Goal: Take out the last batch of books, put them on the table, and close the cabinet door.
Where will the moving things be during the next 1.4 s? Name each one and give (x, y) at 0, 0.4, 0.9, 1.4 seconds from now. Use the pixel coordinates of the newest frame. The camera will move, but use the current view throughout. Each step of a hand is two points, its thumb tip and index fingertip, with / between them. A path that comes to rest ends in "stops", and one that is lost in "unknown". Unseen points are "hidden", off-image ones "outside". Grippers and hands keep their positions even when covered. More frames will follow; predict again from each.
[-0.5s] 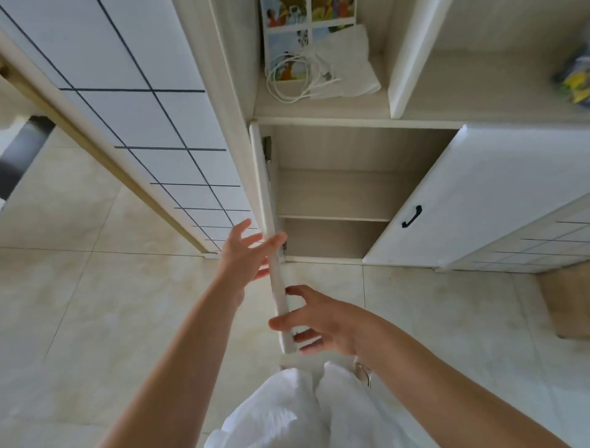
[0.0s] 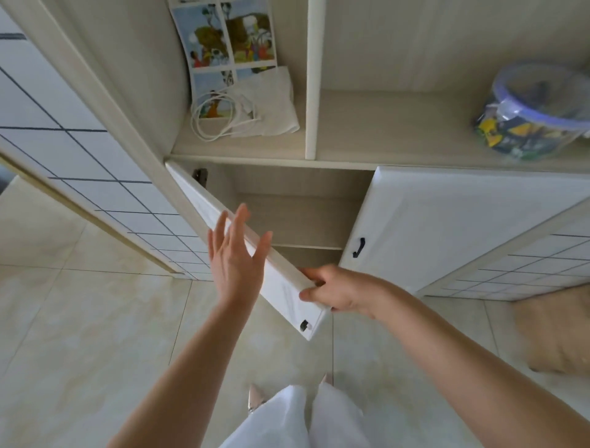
white cabinet door with black handle: (269, 275) (296, 233) (292, 206) (292, 200)
left hand: (268, 230)/(246, 207) (294, 211)/(286, 182) (291, 182)/(281, 151) (292, 176)/(284, 148)
right hand: (297, 295)/(286, 273) (348, 242)/(343, 200) (367, 190)/(354, 159) (354, 203)/(351, 150)

